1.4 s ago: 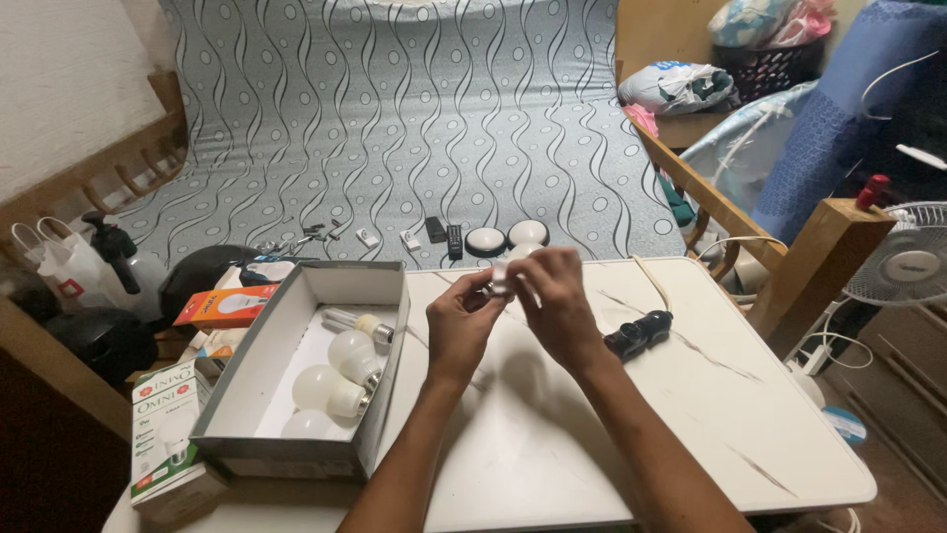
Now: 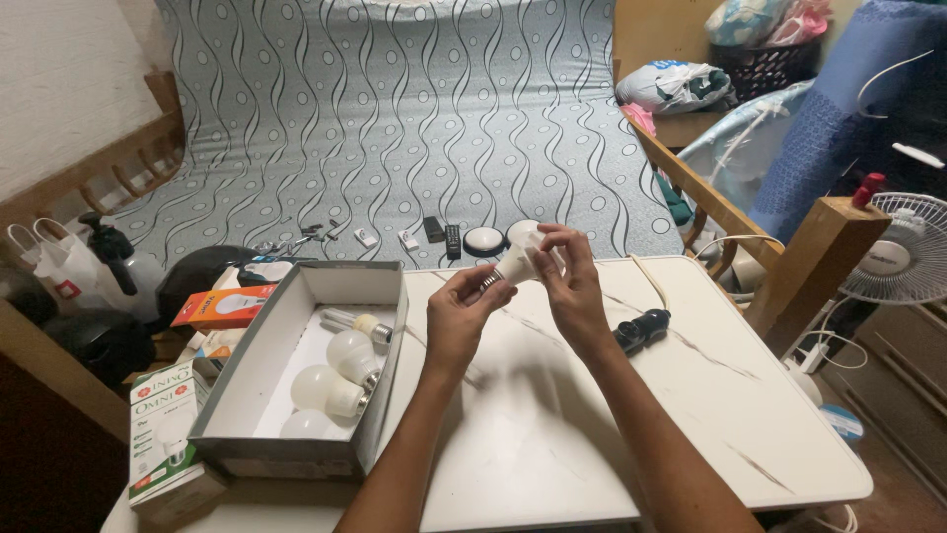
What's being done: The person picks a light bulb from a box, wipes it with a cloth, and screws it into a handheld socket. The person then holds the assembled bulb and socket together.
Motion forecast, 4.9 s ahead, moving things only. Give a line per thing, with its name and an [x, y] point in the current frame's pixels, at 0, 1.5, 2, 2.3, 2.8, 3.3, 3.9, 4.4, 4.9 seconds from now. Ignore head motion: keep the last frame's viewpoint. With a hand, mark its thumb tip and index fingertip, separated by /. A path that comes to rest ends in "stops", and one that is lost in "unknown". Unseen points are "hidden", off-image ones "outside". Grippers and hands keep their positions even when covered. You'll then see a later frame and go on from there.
small white wipe: [539, 252] [541, 251] [506, 268] [495, 278] [514, 262] [532, 253] [501, 275] [522, 261] [512, 264]
right hand: [535, 252]/[540, 250] [540, 250]/[540, 247] [518, 272]/[520, 264] [507, 283]/[507, 272] [523, 266]/[528, 261] [538, 255]/[542, 252] [510, 280]/[514, 269] [529, 264]/[536, 258] [521, 269]/[528, 263]

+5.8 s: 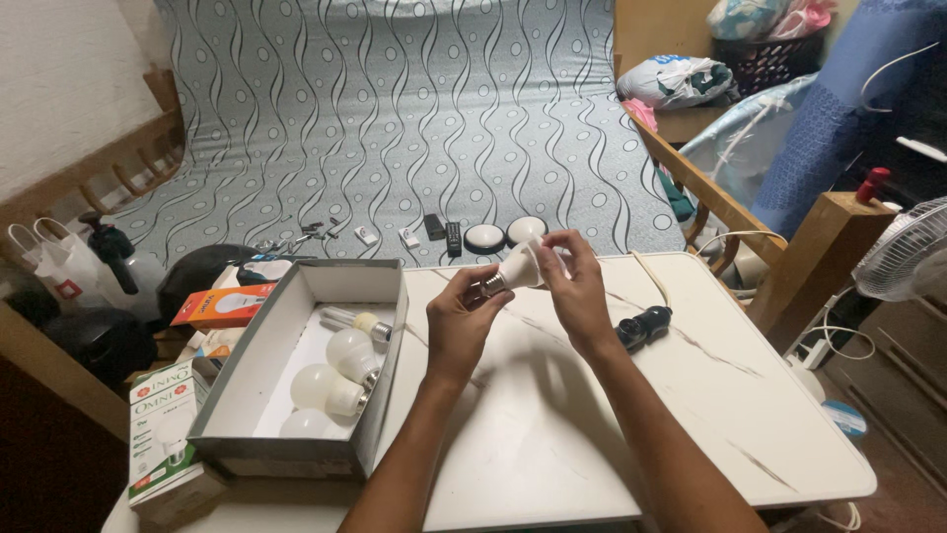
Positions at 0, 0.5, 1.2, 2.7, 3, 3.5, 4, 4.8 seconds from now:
small white wipe: [539, 255] [494, 277] [540, 254] [510, 270] [524, 257] [495, 281] [514, 261] [500, 271]
right hand: [539, 250]/[538, 248] [504, 282]/[507, 274] [543, 247]/[542, 243] [517, 268]/[523, 263] [531, 257]/[537, 252] [507, 284]/[510, 273] [520, 261]/[525, 254] [515, 271]/[517, 265]

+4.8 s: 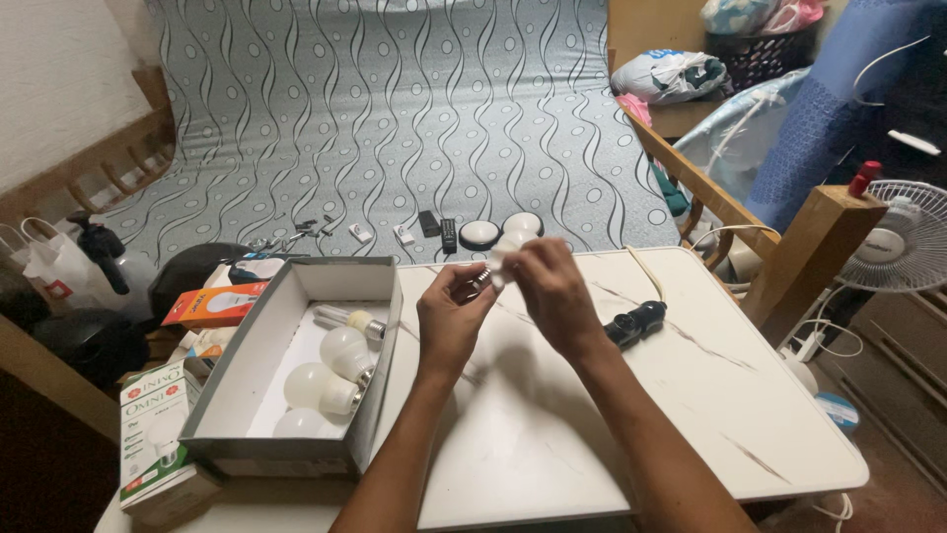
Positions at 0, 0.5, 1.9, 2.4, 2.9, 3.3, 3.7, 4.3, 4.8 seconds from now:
white LED light bulb: [506, 255] [507, 263] [495, 284] [470, 291] stops
small white wipe: [496, 268] [533, 252] [519, 288] [525, 282] [478, 296] [477, 298] [476, 301] [482, 298] [507, 310]
left hand: [496, 285]/[486, 268] [487, 277]/[484, 278] [479, 272]/[478, 254] [449, 268]/[474, 269] [446, 265]/[474, 281] [444, 271]/[477, 284] stops
right hand: [510, 268]/[512, 262] [537, 241]/[537, 240] [509, 272]/[492, 268] [530, 277]/[525, 265] [479, 299]/[477, 291] [482, 300]/[477, 289] [485, 304]/[476, 295] [484, 299]/[485, 286] [480, 311]/[481, 299]

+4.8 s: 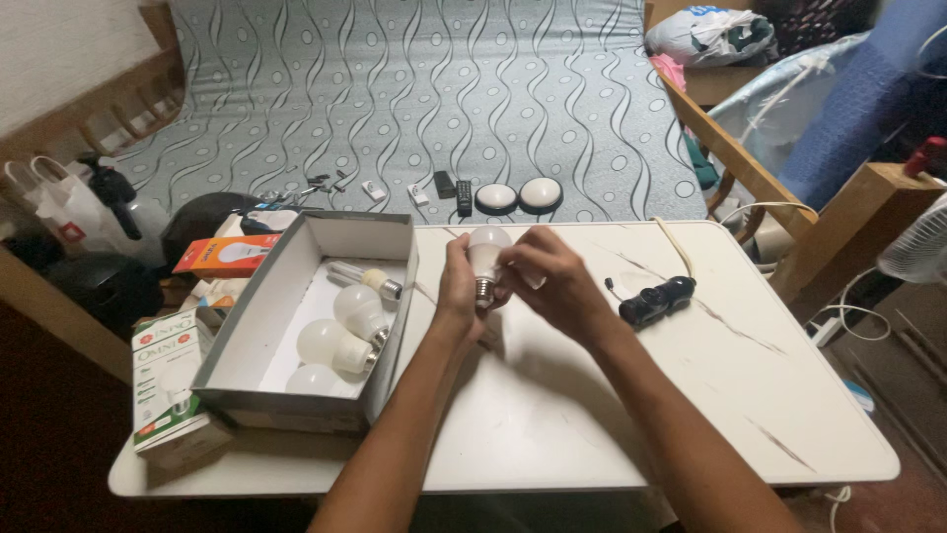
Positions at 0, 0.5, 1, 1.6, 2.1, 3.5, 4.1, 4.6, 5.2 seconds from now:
white LED light bulb: [487, 261] [492, 260] [467, 252] [471, 256] [471, 257] [475, 258] [484, 261] [474, 253] [480, 253]
small white wipe: [528, 277] [536, 271] [513, 313] stops
thin translucent white wipe: hidden hidden hidden hidden [575, 240] [482, 239] [472, 241] [483, 242] [500, 252]
left hand: [466, 234]/[500, 249] [468, 233]/[501, 249] [440, 228]/[494, 244] [446, 238]/[485, 245] [444, 240]/[485, 248] [455, 233]/[484, 246] [458, 232]/[496, 248] [449, 225]/[483, 239] [456, 226]/[492, 243]
right hand: [499, 276]/[501, 264] [506, 267]/[506, 255] [536, 281]/[533, 275] [640, 289]/[639, 265] [596, 228]/[597, 225] [512, 261]/[471, 252] [519, 258]/[474, 247] [508, 266]/[481, 247] [512, 255]/[509, 243]

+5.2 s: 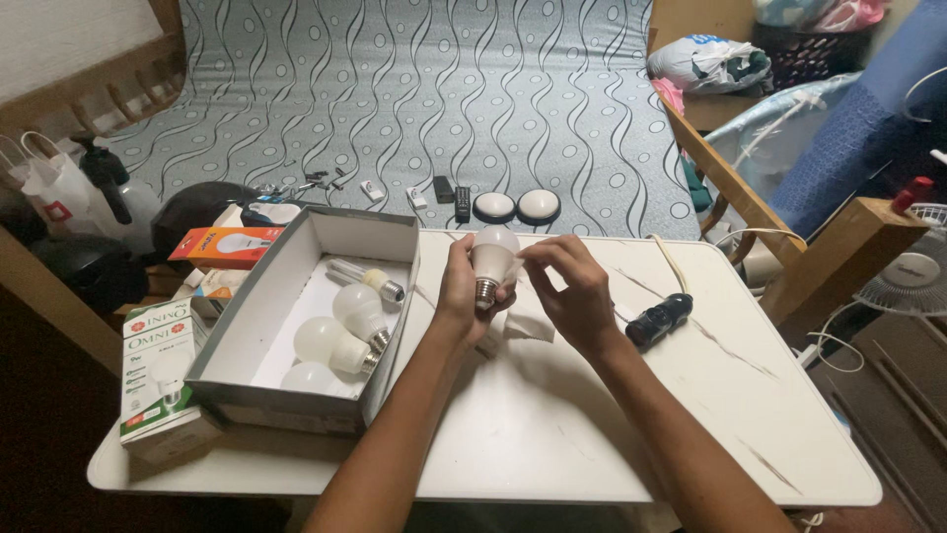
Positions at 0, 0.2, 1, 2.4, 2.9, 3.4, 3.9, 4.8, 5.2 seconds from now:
thin translucent white wipe: [516, 261] [524, 260] [505, 272] [522, 259] [510, 265] [505, 268] [598, 259] [591, 322] [570, 238]
right hand: [527, 265]/[526, 252] [529, 263]/[530, 253] [513, 268]/[515, 256] [533, 260]/[534, 250] [516, 275]/[504, 265] [516, 278]/[502, 266] [598, 258]/[596, 254] [626, 296]/[630, 293] [594, 229]/[599, 224]

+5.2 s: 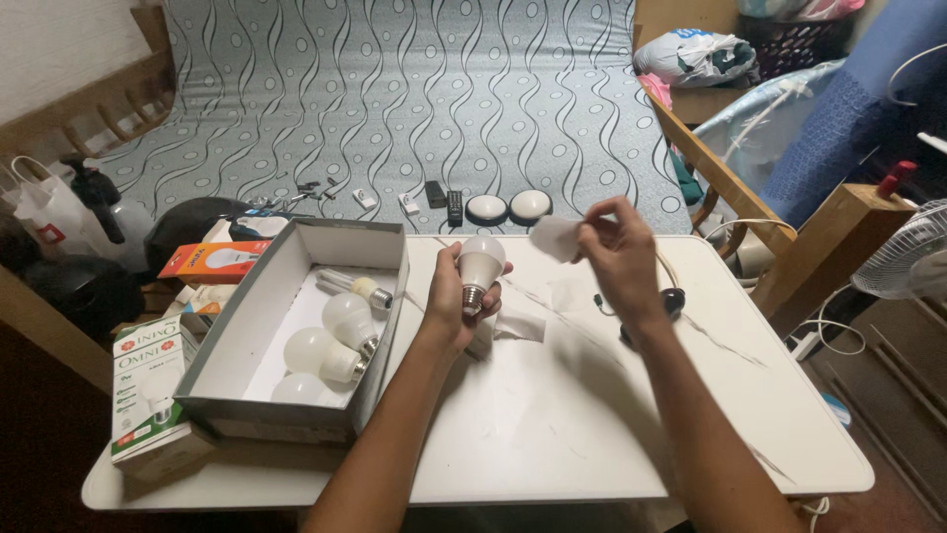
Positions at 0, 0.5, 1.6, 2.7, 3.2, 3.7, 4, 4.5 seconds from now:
thin translucent white wipe: [555, 237] [469, 256] [491, 264] [525, 250] [500, 271] [510, 262] [499, 263] [492, 269]
left hand: [456, 245]/[494, 258] [451, 240]/[488, 248] [465, 239]/[500, 259] [468, 244]/[508, 262] [468, 241]/[500, 267] [479, 234]/[490, 243] [476, 233]/[503, 233] [475, 235]/[500, 246]
right hand: [579, 227]/[583, 221] [486, 295]/[465, 264] [501, 274]/[495, 265] [533, 249]/[537, 242] [499, 281]/[500, 272] [514, 271]/[514, 260] [499, 280]/[495, 267] [498, 290]/[494, 277]

